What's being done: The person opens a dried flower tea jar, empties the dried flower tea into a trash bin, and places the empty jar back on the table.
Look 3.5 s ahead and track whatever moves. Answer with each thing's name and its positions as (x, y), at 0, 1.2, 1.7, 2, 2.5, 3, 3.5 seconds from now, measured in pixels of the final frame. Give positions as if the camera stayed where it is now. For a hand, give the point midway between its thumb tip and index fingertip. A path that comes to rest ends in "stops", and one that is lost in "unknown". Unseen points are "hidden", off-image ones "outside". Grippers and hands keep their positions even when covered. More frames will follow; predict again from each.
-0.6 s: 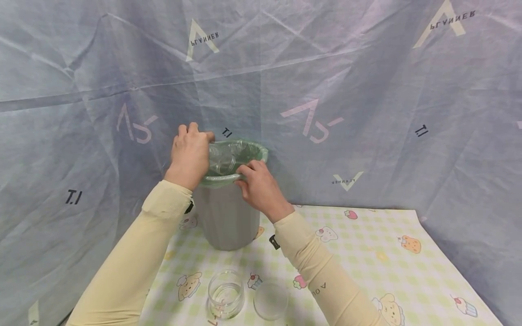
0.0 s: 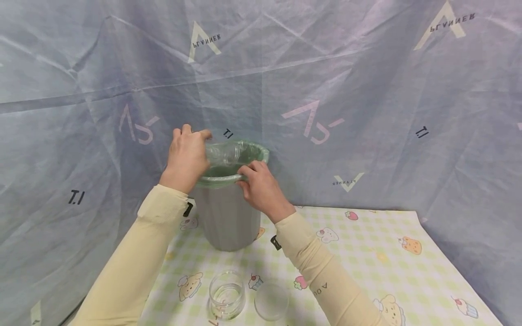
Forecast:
tall clear plastic jar: (217, 152) (216, 141) (221, 146) (229, 152) (247, 165) (272, 189) (298, 226)
left hand: (205, 148) (207, 153) (215, 154) (228, 161) (254, 174) (281, 202) (307, 237)
right hand: (238, 179) (236, 180) (248, 185) (262, 193) (296, 207) (329, 226) (348, 237)

